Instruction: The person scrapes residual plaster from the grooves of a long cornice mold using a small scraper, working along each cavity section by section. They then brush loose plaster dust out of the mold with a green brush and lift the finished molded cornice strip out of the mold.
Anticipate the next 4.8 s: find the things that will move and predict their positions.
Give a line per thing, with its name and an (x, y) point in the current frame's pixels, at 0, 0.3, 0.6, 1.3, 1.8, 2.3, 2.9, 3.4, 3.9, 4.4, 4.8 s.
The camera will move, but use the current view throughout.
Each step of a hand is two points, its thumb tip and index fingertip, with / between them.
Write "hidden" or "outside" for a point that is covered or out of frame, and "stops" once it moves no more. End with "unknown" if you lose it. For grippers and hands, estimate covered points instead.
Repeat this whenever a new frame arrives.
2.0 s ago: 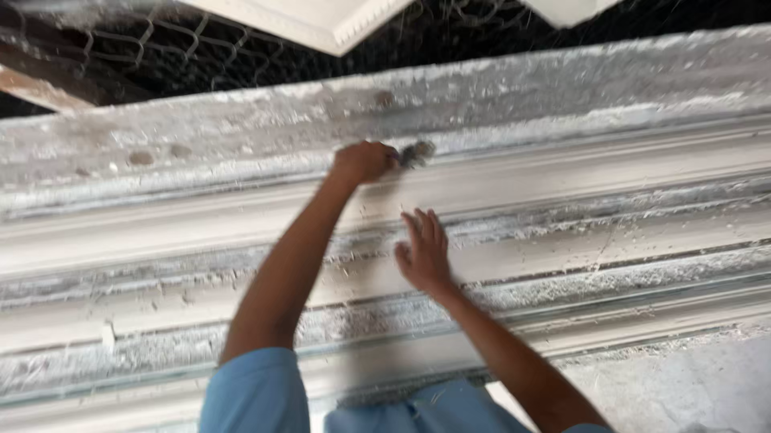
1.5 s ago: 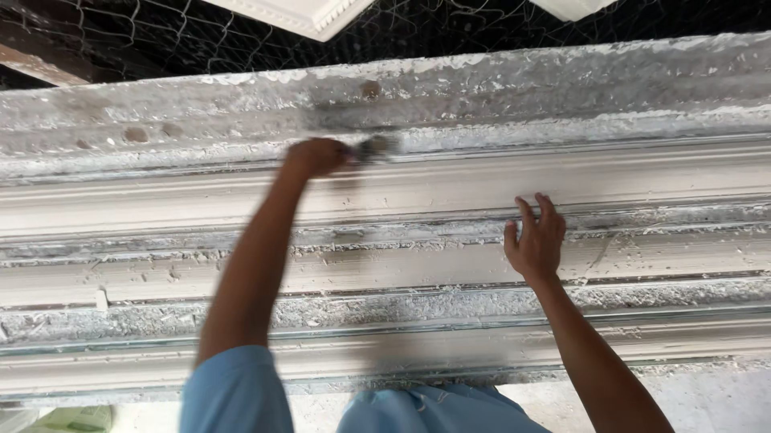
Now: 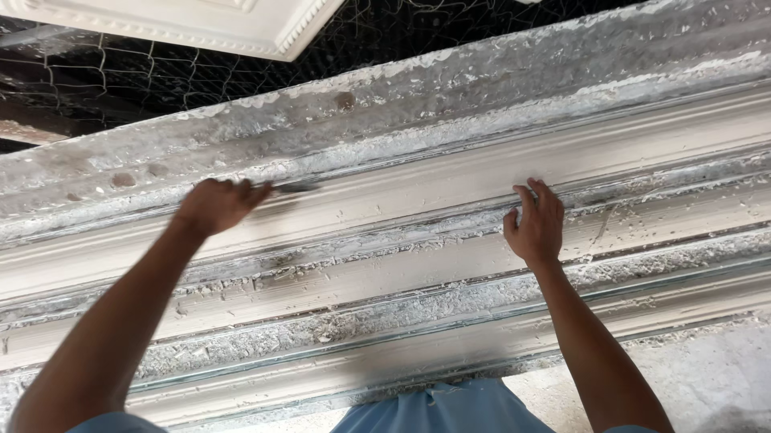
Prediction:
small metal scraper: (284, 189) (462, 151) (429, 147) (534, 117) (434, 154) (614, 122) (474, 127) (533, 122) (591, 107) (534, 138) outside
left hand: (253, 197)/(275, 177) (443, 154)/(436, 154) (421, 149)/(418, 148) (519, 126)/(509, 123) (416, 165)/(438, 139) (599, 128)/(589, 130) (469, 130)/(448, 137) (517, 132)/(515, 119) (584, 115)/(563, 117) (503, 152)/(527, 135) (756, 95)/(749, 90)
right hand: (516, 211)/(518, 189) (515, 207)/(516, 184) (521, 207)/(519, 184) (504, 216)/(508, 188) (670, 172)/(675, 151) (680, 178)/(678, 154) (678, 178)/(677, 153) (679, 176)/(677, 153) (684, 178)/(683, 153) (682, 177)/(686, 154) (654, 182)/(671, 155)

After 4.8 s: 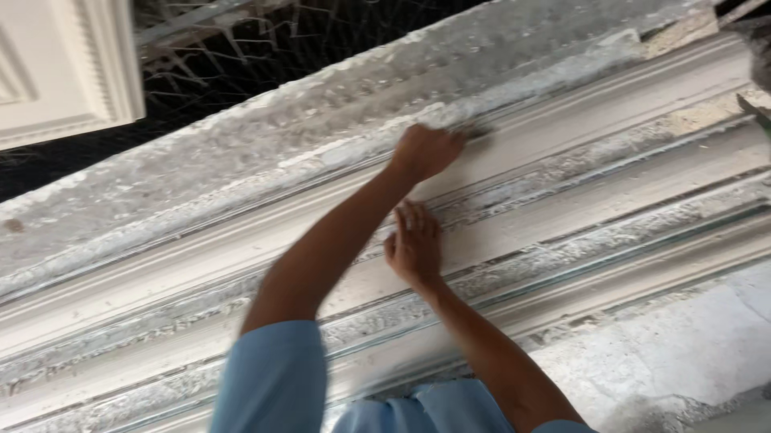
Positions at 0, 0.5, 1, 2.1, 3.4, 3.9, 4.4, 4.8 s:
small metal scraper: (469, 133) (302, 178) (427, 130) (308, 179) (454, 143) (466, 133) (496, 120) (444, 146)
left hand: (454, 145)/(452, 139) (290, 187)/(287, 171) (421, 134)/(412, 132) (296, 192)/(292, 177) (434, 157)/(455, 141) (440, 153)/(456, 136) (485, 139)/(487, 130) (424, 159)/(453, 140)
right hand: (392, 234)/(399, 208) (555, 170)/(563, 144) (555, 171)/(556, 146) (560, 172)/(563, 151) (554, 176)/(560, 154) (536, 178)/(550, 151) (710, 133)/(727, 105) (681, 124)/(707, 94)

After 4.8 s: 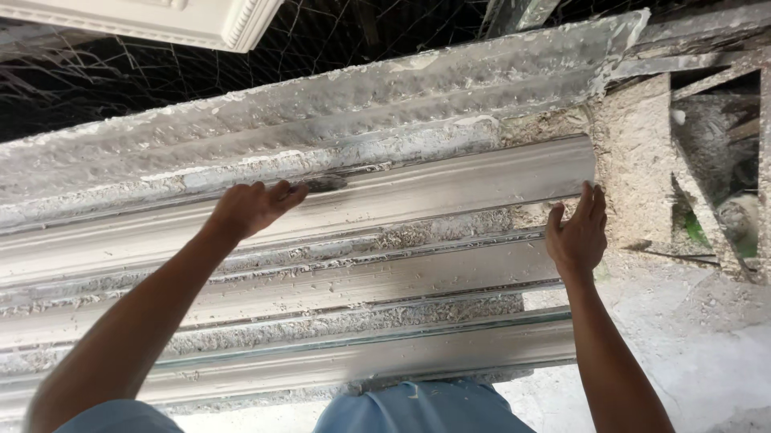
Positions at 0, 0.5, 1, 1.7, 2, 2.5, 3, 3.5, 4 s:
small metal scraper: (316, 185) (374, 174) (405, 165) (364, 156) (309, 168) (321, 163) (418, 160) (531, 147) (315, 318)
left hand: (294, 194)/(323, 182) (344, 182)/(371, 173) (371, 171)/(387, 157) (349, 167)/(350, 154) (297, 181)/(299, 163) (310, 172)/(312, 157) (400, 166)/(411, 149) (524, 160)/(531, 142) (323, 343)/(310, 326)
right hand: (560, 206)/(588, 183) (561, 205)/(592, 179) (564, 205)/(592, 178) (563, 207)/(591, 178) (558, 206)/(588, 180) (560, 204)/(589, 179) (560, 205)/(589, 178) (562, 204)/(591, 179) (547, 200)/(552, 181)

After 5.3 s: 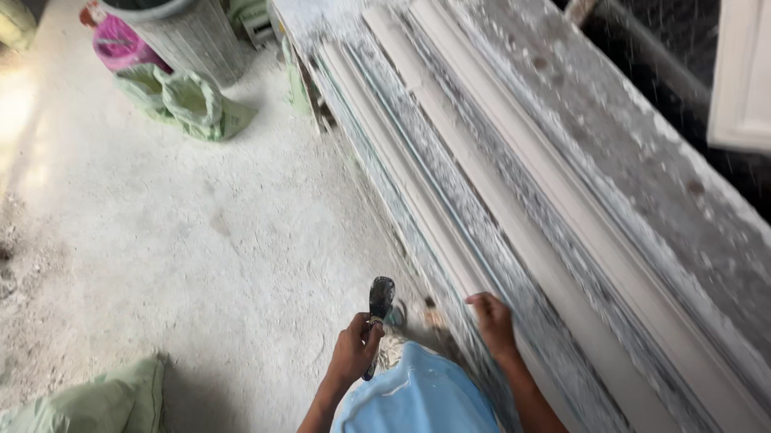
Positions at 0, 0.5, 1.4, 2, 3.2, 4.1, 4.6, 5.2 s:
small metal scraper: (378, 310) (395, 161) (456, 114) (449, 101) (448, 75) (471, 114) (522, 177) (498, 147)
left hand: (379, 326)/(373, 323) (400, 165)/(397, 167) (446, 113)/(447, 111) (442, 95)/(441, 94) (440, 65)/(448, 73) (461, 103)/(465, 110) (517, 170)/(519, 176) (489, 131)/(496, 138)
right hand: (476, 295)/(468, 298) (405, 190)/(407, 171) (449, 110)/(457, 104) (444, 101)/(450, 97) (499, 215)/(525, 229) (487, 199)/(525, 223) (485, 194)/(522, 220) (473, 196)/(512, 218)

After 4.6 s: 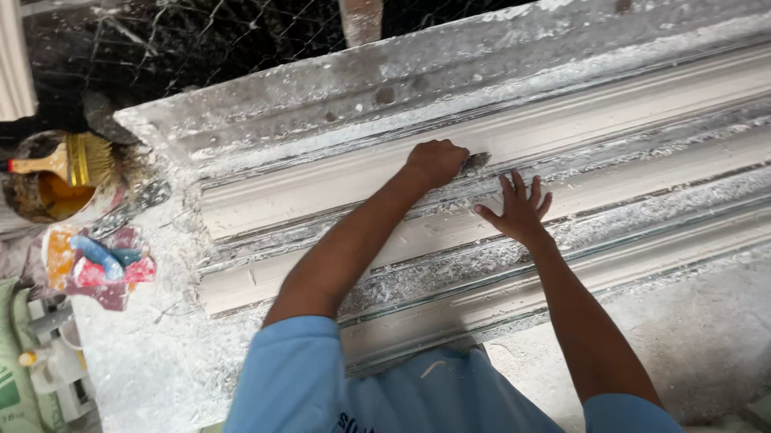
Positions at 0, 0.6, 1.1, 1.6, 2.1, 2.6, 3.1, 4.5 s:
small metal scraper: (470, 164) (420, 176) (529, 145) (417, 191) (536, 158) (590, 141) (504, 153) (597, 147)
left hand: (461, 166)/(463, 164) (401, 183)/(404, 173) (513, 157)/(513, 145) (402, 204)/(413, 184) (524, 160)/(520, 155) (576, 146)/(567, 146) (508, 153)/(484, 153) (584, 158)/(591, 144)
right hand: (471, 208)/(501, 172) (459, 217)/(489, 179) (607, 168)/(631, 142) (598, 173)/(618, 142) (606, 165)/(629, 131) (611, 169)/(636, 139) (738, 123)/(747, 105) (748, 132)/(750, 115)

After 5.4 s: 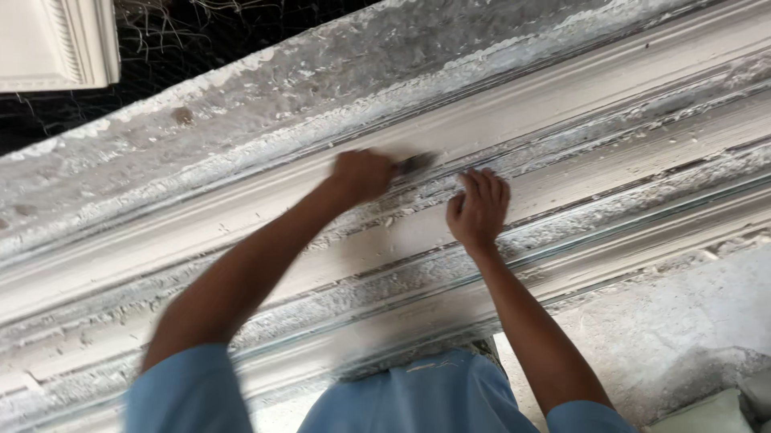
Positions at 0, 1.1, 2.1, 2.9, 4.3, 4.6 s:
small metal scraper: (407, 166) (453, 162) (436, 173) (624, 104) (606, 117) (626, 107)
left hand: (389, 175)/(386, 178) (423, 176)/(437, 164) (409, 182)/(430, 164) (599, 121)/(599, 113) (597, 124)/(613, 106) (611, 120)/(627, 101)
right hand: (462, 192)/(464, 175) (613, 136)/(616, 114) (616, 140)/(615, 126) (602, 138)/(618, 116) (735, 84)/(750, 49) (737, 81)/(752, 45)

